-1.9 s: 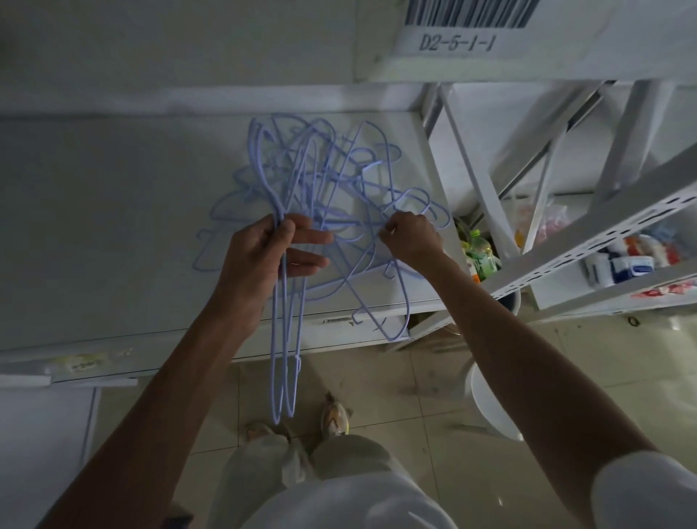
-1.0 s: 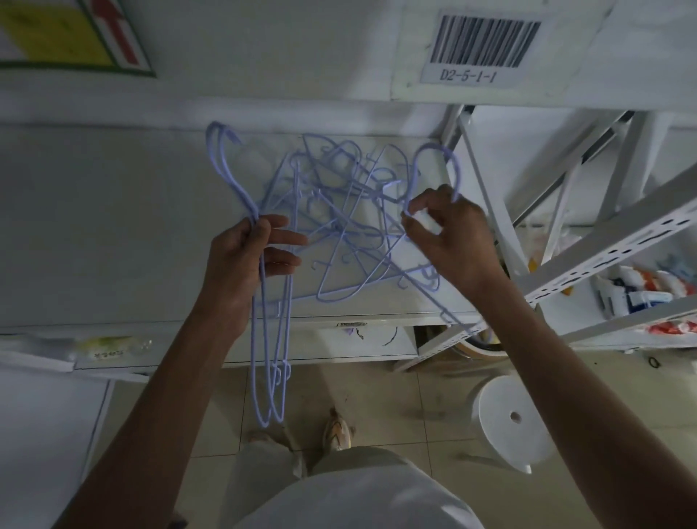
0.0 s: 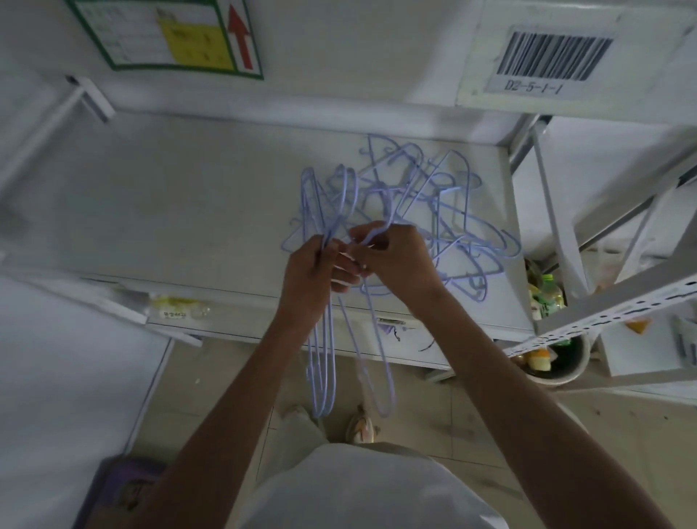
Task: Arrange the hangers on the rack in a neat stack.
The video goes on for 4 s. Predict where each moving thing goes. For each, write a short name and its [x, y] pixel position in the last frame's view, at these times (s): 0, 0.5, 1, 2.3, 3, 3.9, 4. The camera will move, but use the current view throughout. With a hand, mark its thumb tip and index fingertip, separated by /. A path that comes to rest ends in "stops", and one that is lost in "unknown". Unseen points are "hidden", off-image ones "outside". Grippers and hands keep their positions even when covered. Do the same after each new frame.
bundle of light blue hangers: [322, 289] [347, 292] [338, 280] [342, 286] [329, 280] [306, 347] [304, 344]
light blue plastic hanger: hidden hidden [415, 219] [415, 219] [448, 214] [444, 303] [439, 293]
left hand: [332, 241]/[345, 256] [349, 254]/[364, 260] [336, 253]/[343, 241] [346, 231]/[359, 249] [334, 236]/[352, 244] [311, 285]/[329, 295] [310, 281]/[329, 291]
right hand: [353, 249]/[353, 241] [347, 250]/[343, 244] [339, 287]/[324, 308] [460, 244]/[444, 259] [464, 221]/[458, 226] [473, 301]/[470, 298] [471, 290]/[468, 287]

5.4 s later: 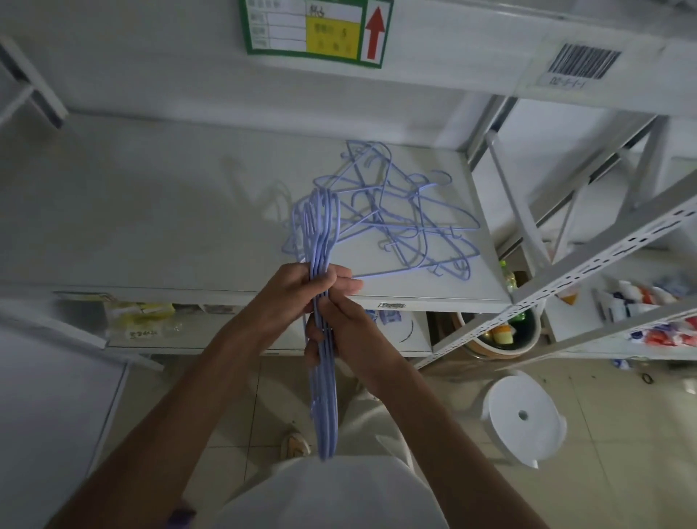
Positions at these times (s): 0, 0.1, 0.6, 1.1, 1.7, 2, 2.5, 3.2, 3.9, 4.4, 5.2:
bundle of light blue hangers: [321, 322] [318, 320] [321, 284] [325, 278] [299, 271] [288, 276] [211, 302] outside [72, 318] [253, 340] [281, 321]
light blue plastic hanger: hidden hidden [360, 196] [360, 196] [356, 192] [353, 189] [290, 207] [242, 307] [211, 313] [256, 339] hidden
left hand: [335, 269]/[348, 274] [333, 268]/[348, 274] [337, 245]/[353, 243] [334, 242]/[348, 239] [307, 227]/[326, 223] [299, 229]/[316, 229] [219, 241]/[239, 245] outside [88, 251]/[123, 247] [251, 282]/[265, 285] [299, 271]/[311, 267]
right hand: [321, 298]/[304, 304] [317, 298]/[303, 309] [343, 282]/[326, 299] [410, 222]/[419, 221] [417, 209]/[415, 215] [421, 219]/[419, 226] [366, 186]/[364, 207] [274, 226]/[299, 227] [239, 220]/[268, 217] [221, 214]/[220, 224] [313, 277]/[326, 293]

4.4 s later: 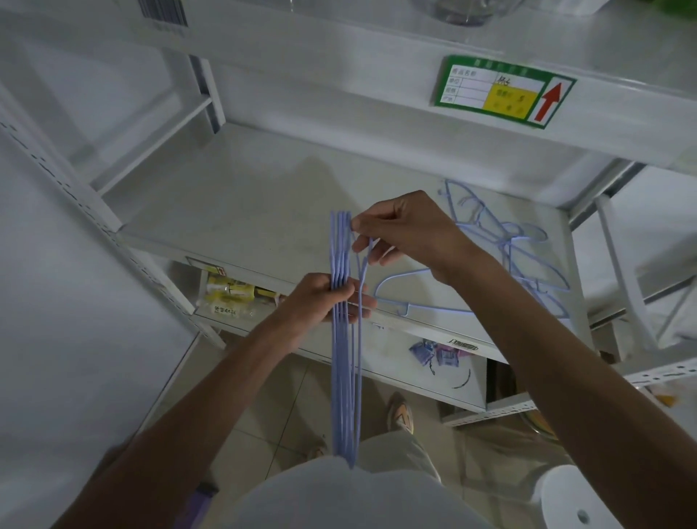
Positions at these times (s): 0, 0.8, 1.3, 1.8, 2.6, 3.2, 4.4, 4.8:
bundle of light blue hangers: [343, 336] [371, 326] [399, 302] [410, 303] [415, 302] [426, 331] stops
light blue plastic hanger: hidden [486, 244] [486, 244] [486, 244] [488, 259] [489, 280] [502, 277] [491, 282]
light blue plastic hanger: hidden [488, 254] [488, 254] [488, 254] [488, 254] [488, 254] [481, 284] [472, 290]
left hand: [353, 285]/[363, 291] [397, 286]/[408, 285] [421, 263]/[429, 262] [428, 262]/[436, 267] [427, 263]/[439, 264] [432, 288]/[446, 288] [433, 285]/[445, 284] [431, 289]/[443, 289]
right hand: [357, 222]/[352, 229] [412, 294]/[416, 312] [389, 309]/[375, 319] [474, 281]/[456, 294] [521, 275]/[522, 278] [520, 293]/[530, 296] [483, 302]/[478, 310] [510, 285]/[523, 287]

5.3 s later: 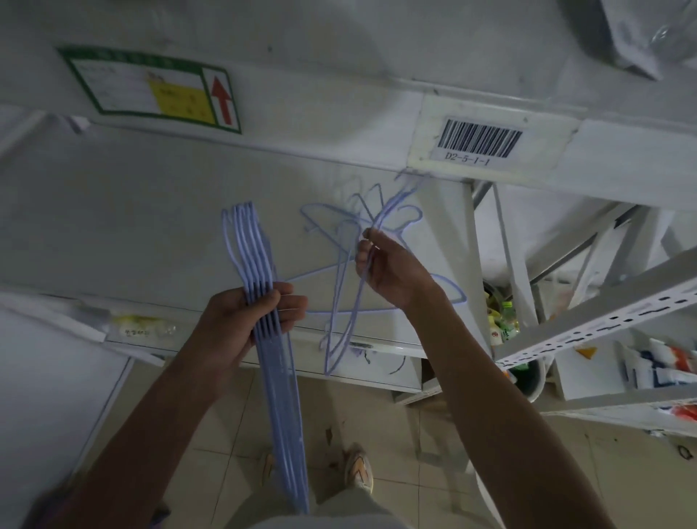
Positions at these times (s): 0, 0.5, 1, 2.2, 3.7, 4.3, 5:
bundle of light blue hangers: [272, 351] [195, 360] [131, 398] [169, 383] [217, 313] [263, 309] [272, 318]
light blue plastic hanger: [365, 273] [288, 317] [199, 425] [204, 369] hidden hidden hidden
light blue plastic hanger: [348, 278] [276, 337] [200, 427] [202, 373] hidden hidden hidden
light blue plastic hanger: [376, 245] [376, 245] [376, 245] [376, 245] [376, 245] [376, 245] [380, 265]
left hand: [272, 296]/[289, 292] [198, 298]/[216, 291] [123, 359]/[129, 350] [181, 343]/[192, 329] [238, 275]/[247, 262] [273, 273]/[284, 260] [280, 281]/[288, 265]
right hand: [369, 233]/[365, 235] [268, 277]/[251, 287] [136, 380]/[129, 385] [167, 359]/[165, 345] [325, 298]/[314, 293] [391, 261]/[386, 255] [380, 282]/[392, 275]

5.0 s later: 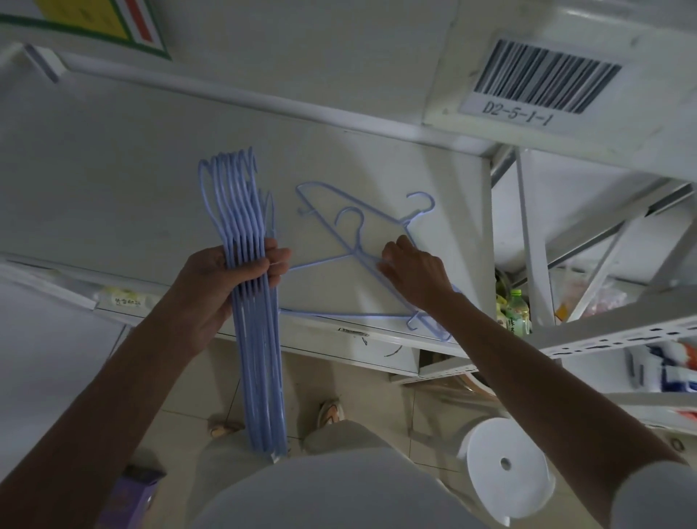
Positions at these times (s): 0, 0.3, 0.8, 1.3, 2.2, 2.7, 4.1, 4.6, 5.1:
bundle of light blue hangers: [253, 305] [260, 303] [255, 301] [121, 306] [174, 305] [180, 307] [276, 326] [326, 277] [333, 244]
light blue plastic hanger: [381, 247] [391, 239] [388, 228] [364, 278] [352, 285] [324, 293] [308, 317] hidden hidden
light blue plastic hanger: [359, 288] [359, 288] [359, 288] [359, 288] [349, 291] [319, 298] [301, 322] hidden hidden
left hand: [262, 263]/[274, 245] [269, 265]/[280, 248] [262, 260]/[271, 243] [107, 247]/[122, 226] [181, 258]/[194, 241] [190, 258]/[204, 239] [290, 281]/[290, 269] [338, 239]/[340, 227] [351, 198]/[354, 209]
right hand: [380, 265]/[394, 258] [394, 269]/[396, 265] [396, 259]/[387, 246] [385, 313]/[373, 300] [377, 265]/[386, 260] [344, 259]/[346, 285] [300, 275]/[292, 278] [338, 236]/[319, 241] [341, 202]/[323, 215]

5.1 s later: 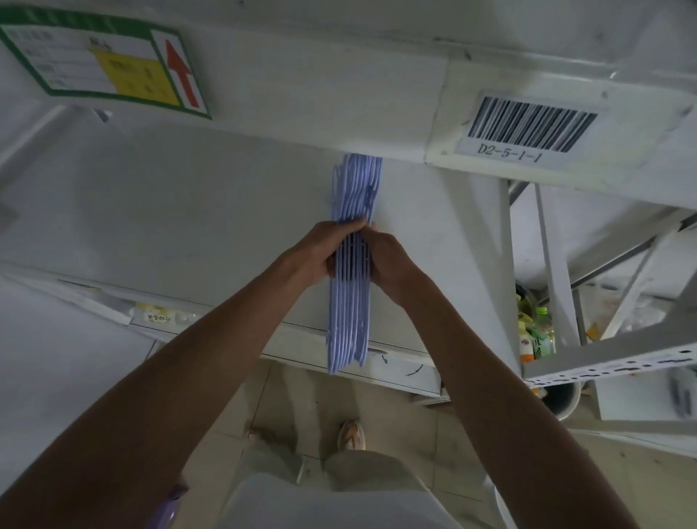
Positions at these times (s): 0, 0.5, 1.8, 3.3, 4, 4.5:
bundle of light blue hangers: [352, 264] [350, 260] [383, 220] [390, 229] [391, 227] [387, 235]
left hand: [368, 220]/[371, 230] [372, 227]/[374, 228] [411, 224]/[413, 224] [365, 197]/[360, 187] [377, 195]/[370, 186] [358, 204]/[360, 203]
right hand: [359, 223]/[342, 236] [351, 245]/[327, 262] [403, 251]/[429, 244] [445, 220]/[444, 221] [427, 200]/[443, 189] [427, 222]/[422, 226]

